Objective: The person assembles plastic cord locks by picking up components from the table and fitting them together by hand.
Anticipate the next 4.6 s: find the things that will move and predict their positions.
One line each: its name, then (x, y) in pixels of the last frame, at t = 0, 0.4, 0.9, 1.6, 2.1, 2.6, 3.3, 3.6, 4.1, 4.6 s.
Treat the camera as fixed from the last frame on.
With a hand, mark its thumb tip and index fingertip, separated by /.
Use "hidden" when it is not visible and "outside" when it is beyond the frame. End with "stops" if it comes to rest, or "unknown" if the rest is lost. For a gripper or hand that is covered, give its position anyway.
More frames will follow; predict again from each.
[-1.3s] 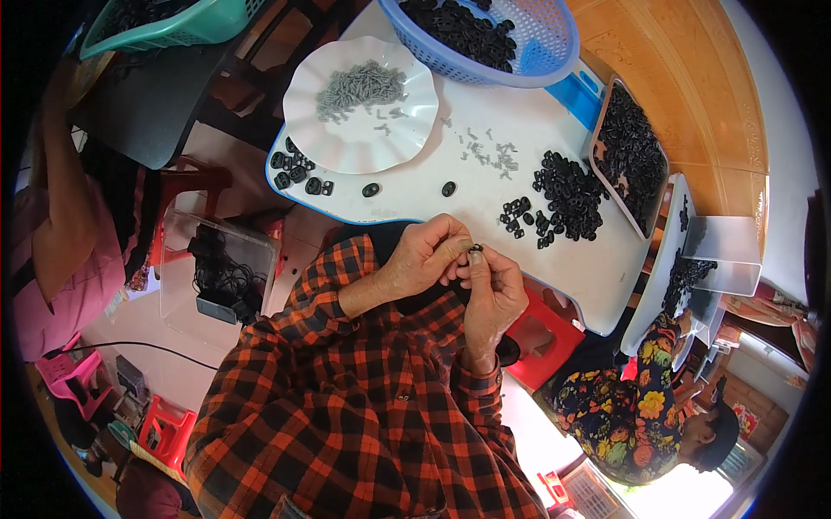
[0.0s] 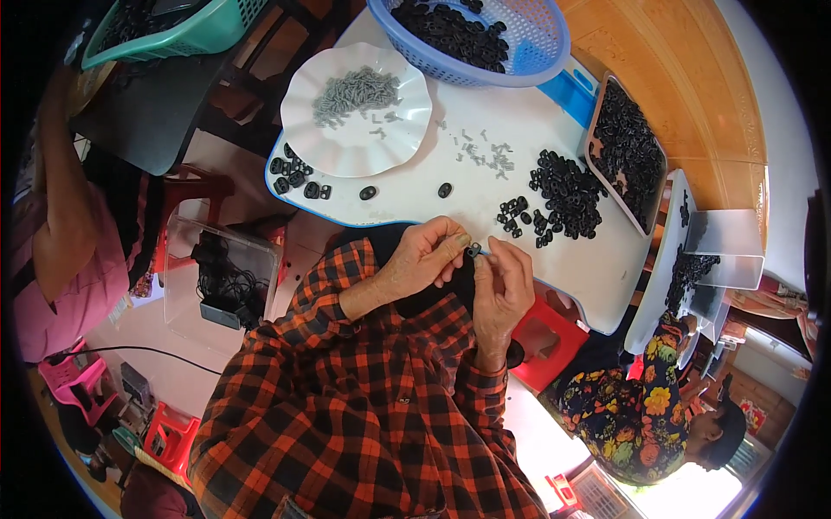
small black cord lock plunger: (474, 248) (470, 249) (486, 250) (483, 251) (498, 252) (493, 256) (486, 257) stops
black oval cord lock body: (444, 189) (444, 189) (444, 189) (457, 213) (466, 231) (466, 241) stops
left hand: (462, 238)/(463, 246) (466, 241)/(468, 254) (450, 203)/(445, 185) (449, 210)/(448, 201) (463, 240)/(475, 219) (461, 252)/(474, 231) (463, 256)/(475, 232) (464, 259)/(476, 232) (462, 246)/(471, 238) (468, 253)/(478, 229)
right hand: (487, 257)/(495, 242) (476, 257)/(479, 250) (482, 256)/(487, 247) (480, 256)/(483, 250) (493, 259)/(500, 249) (494, 263)/(496, 252) (488, 266)/(492, 255) stops

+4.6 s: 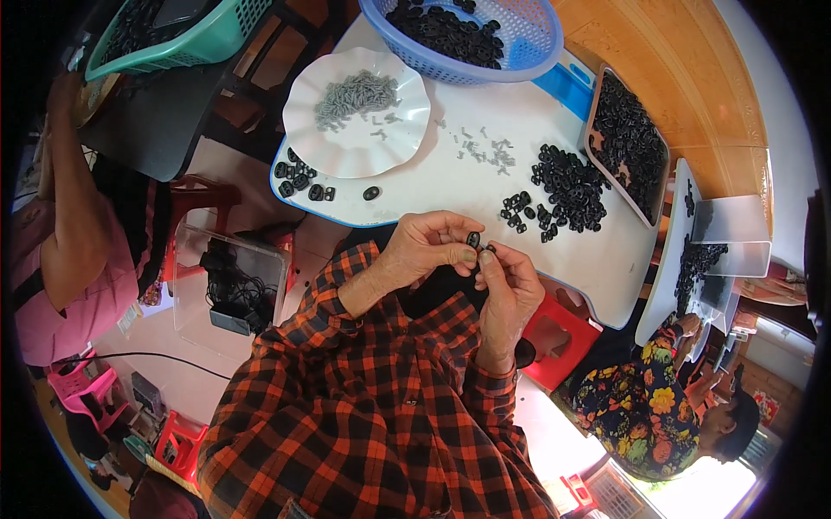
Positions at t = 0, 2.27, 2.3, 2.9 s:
left hand: (471, 249)/(480, 226) (470, 258)/(479, 236) (469, 258)/(479, 237) (469, 261)/(475, 244)

